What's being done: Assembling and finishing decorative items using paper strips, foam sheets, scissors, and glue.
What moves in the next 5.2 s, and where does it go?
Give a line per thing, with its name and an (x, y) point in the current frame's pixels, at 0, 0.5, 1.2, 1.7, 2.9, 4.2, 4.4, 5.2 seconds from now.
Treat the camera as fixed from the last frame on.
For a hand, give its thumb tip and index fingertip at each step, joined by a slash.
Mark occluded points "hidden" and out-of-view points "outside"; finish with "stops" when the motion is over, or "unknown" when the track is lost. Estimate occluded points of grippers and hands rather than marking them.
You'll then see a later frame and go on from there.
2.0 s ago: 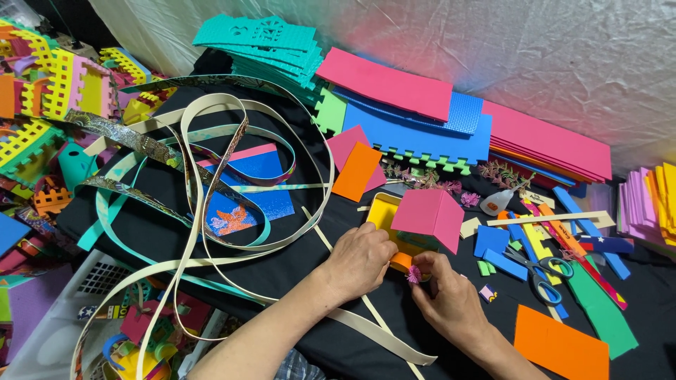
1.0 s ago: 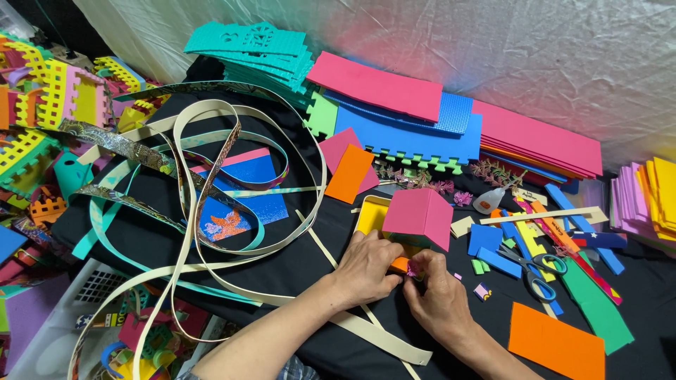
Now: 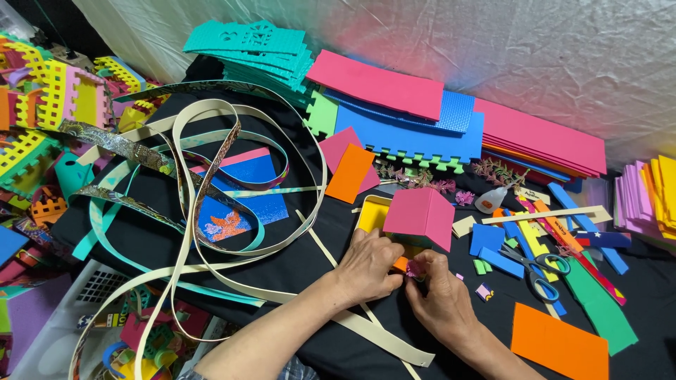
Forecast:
foam house with pink roof on yellow tray: (406, 224) (406, 222) (406, 219) (409, 221) (416, 243) stops
small pink flower: (412, 269) (411, 268) (453, 269) stops
thin pink patterned strip with cream back: (362, 305) (362, 305) (362, 305) (362, 305) (362, 305) (376, 300) (384, 303) (406, 302)
left hand: (398, 273)/(389, 267) (383, 274)/(397, 245) (357, 258)/(364, 238) (357, 269)/(366, 246) (327, 213)/(330, 237) (348, 292)/(368, 281) (359, 296)/(369, 290) (323, 279)/(324, 287)
right hand: (411, 283)/(421, 256) (415, 289)/(426, 250) (420, 288)/(431, 252) (441, 288)/(451, 264) (466, 292)/(472, 275) (394, 318)/(399, 323) (411, 318)/(412, 314) (488, 321)/(481, 325)

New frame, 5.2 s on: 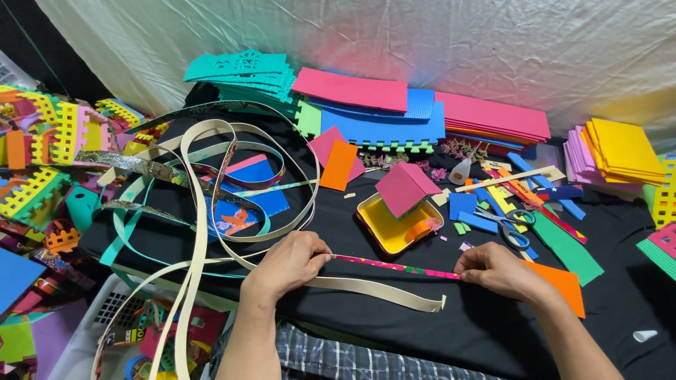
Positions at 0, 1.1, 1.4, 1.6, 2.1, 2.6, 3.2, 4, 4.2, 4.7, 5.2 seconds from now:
thin pink patterned strip with cream back: (395, 267) (397, 267) (397, 267) (397, 267) (397, 267) (397, 267) (397, 267) (397, 267) (397, 267) (397, 270) (381, 289)
cream template strip with handwriting and red back: (549, 214) (549, 214) (527, 208) (522, 202) (516, 186) (519, 185) (526, 179) (576, 170) (557, 177) (560, 188) (598, 182)
left hand: (323, 256)/(324, 266) (326, 242)/(325, 225) (326, 242)/(325, 226) (327, 244)/(325, 228) (326, 245)/(325, 229) (326, 245)/(325, 230) (325, 243)/(324, 229) (318, 243)/(322, 236) (320, 244)/(326, 228) (317, 253)/(327, 245) (308, 251)/(315, 254)
right hand: (464, 275)/(460, 281) (565, 208)/(561, 199) (537, 228)/(538, 211) (546, 223)/(541, 208) (557, 210)/(548, 201) (565, 210)/(551, 198) (576, 206)/(559, 193) (585, 203)/(573, 183) (572, 205)/(560, 192) (563, 206)/(558, 193) (589, 181)/(586, 172)

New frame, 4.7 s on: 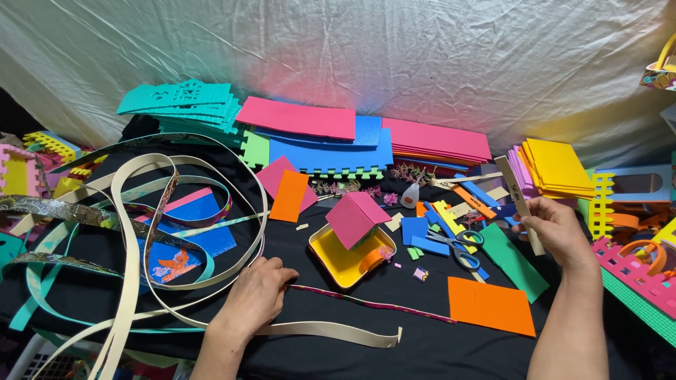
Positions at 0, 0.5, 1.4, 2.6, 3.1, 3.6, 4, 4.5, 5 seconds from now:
thin pink patterned strip with cream back: (365, 303) (348, 328) (402, 327) stops
cream template strip with handwriting and red back: (520, 205) (553, 199) (514, 192) (537, 170) (497, 165) (393, 239) (352, 283) (348, 289) (347, 288)
long cream strip with patterned back: (124, 220) (124, 220) (124, 220) (119, 238) (136, 210) (211, 222) (240, 225) stops
left hand: (281, 288)/(293, 277) (272, 286)/(281, 289) (290, 283)/(289, 272) (122, 353)/(92, 342) (161, 264)/(176, 247) (318, 272)/(331, 263) (341, 299)/(346, 277) (345, 303)/(348, 275) (346, 306)/(349, 287)
right hand: (524, 222)/(518, 209) (545, 198)/(542, 190) (515, 224)/(525, 210) (539, 176)/(535, 172) (491, 190)/(489, 175) (404, 254)/(390, 247) (367, 297)/(351, 285) (361, 300)/(351, 288) (358, 294)/(351, 282)

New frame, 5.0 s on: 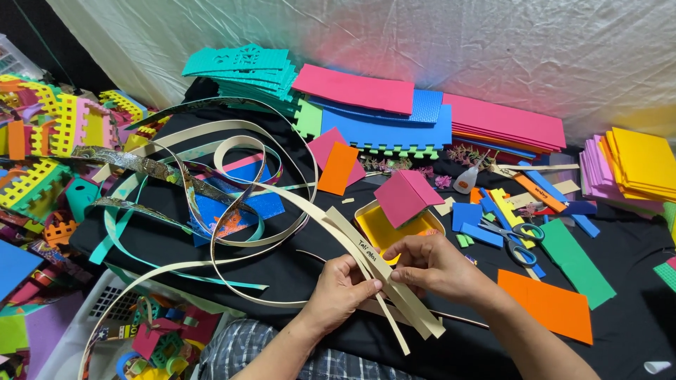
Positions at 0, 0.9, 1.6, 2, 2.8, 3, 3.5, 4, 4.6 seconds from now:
cream template strip with handwriting and red back: (380, 269) (373, 267) (357, 257) (346, 249) (366, 263) (365, 264) (351, 292) (334, 304) (332, 304)
long cream strip with patterned back: (283, 194) (280, 188) (262, 189) (252, 188) (254, 192) (255, 192) (277, 190) (293, 185) (297, 185)
blue-handled scissors: (515, 239) (515, 239) (515, 239) (515, 239) (515, 239) (515, 239) (515, 239) (520, 247) (570, 233)
left hand: (378, 286)/(382, 268) (374, 281)/(377, 252) (360, 263)/(365, 246) (351, 256)/(354, 240) (324, 241)/(329, 228) (329, 243)/(331, 230) (325, 252)/(331, 233) (329, 266)/(337, 248) (326, 266)/(318, 210)
right hand: (391, 276)/(385, 264) (381, 281)/(374, 268) (404, 294)/(381, 266) (398, 300)/(384, 274) (424, 303)/(410, 293) (421, 310)/(409, 299) (525, 243)/(522, 233) (530, 261)/(532, 237) (573, 251)/(565, 234)

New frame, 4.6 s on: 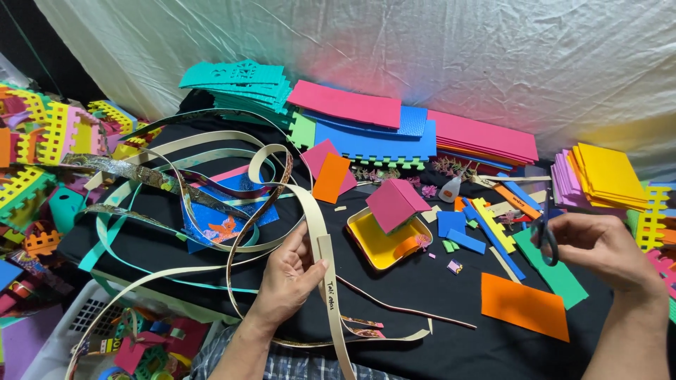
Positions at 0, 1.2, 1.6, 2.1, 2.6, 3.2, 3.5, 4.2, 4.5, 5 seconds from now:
cream template strip with handwriting and red back: (333, 304) (325, 339) (329, 336) (330, 336) (338, 326) (370, 328) (430, 270) (319, 235) (325, 235) (332, 228)
long cream strip with patterned back: (298, 192) (340, 209) (341, 210) (342, 209) (329, 209) (308, 202) (280, 179) (231, 155) stops
blue-handled scissors: (546, 232) (380, 302) (379, 302) (380, 301) (404, 266) (392, 279) (525, 257) (416, 287) (399, 288) (391, 286)
left hand: (327, 267)/(318, 215) (328, 319)/(358, 262) (332, 319)/(365, 271) (333, 319)/(365, 274) (341, 308)/(360, 254) (347, 264)/(353, 271) (307, 208)/(276, 238) (339, 253)/(350, 258) (342, 254)/(352, 260) (346, 252)/(347, 263)
right hand: (549, 253)/(542, 238) (398, 318)/(374, 299) (395, 315)/(370, 300) (395, 307)/(374, 296) (405, 297)/(403, 274) (381, 291)/(391, 262) (496, 247)/(545, 228) (403, 281)/(428, 260) (380, 292)/(401, 267) (369, 297)/(388, 270)

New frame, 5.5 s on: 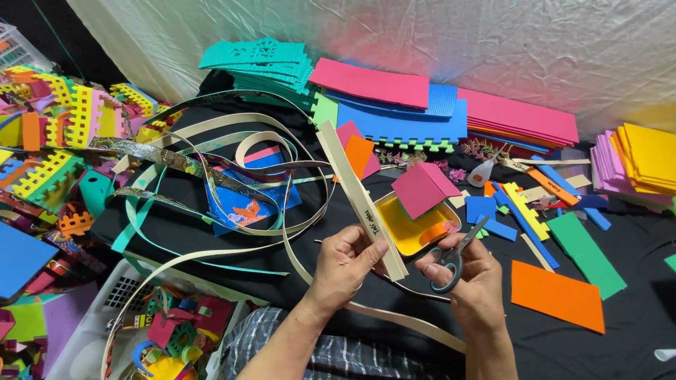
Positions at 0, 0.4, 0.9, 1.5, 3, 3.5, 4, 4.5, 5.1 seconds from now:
cream template strip with handwriting and red back: (361, 206) (365, 205) (349, 200) (333, 192) (335, 195) (337, 195) (351, 200) (358, 205) (364, 206)
blue-handled scissors: (454, 259) (432, 261) (434, 267) (403, 290) (402, 286) (400, 282) (401, 281) (402, 280) (403, 276)
left hand: (385, 249)/(387, 242) (389, 252)/(391, 242) (375, 246)/(378, 227) (363, 236)/(365, 217) (371, 243)/(371, 230) (372, 244)/(372, 230) (377, 256)/(382, 234) (381, 259)/(387, 241) (385, 265)/(392, 248)
right hand: (430, 271)/(442, 241) (404, 276)/(420, 248) (408, 276)/(419, 248) (392, 308)/(385, 276) (389, 302)/(387, 271) (385, 296)/(385, 268) (389, 298)/(395, 266) (388, 297)/(409, 253) (390, 297)/(412, 257)

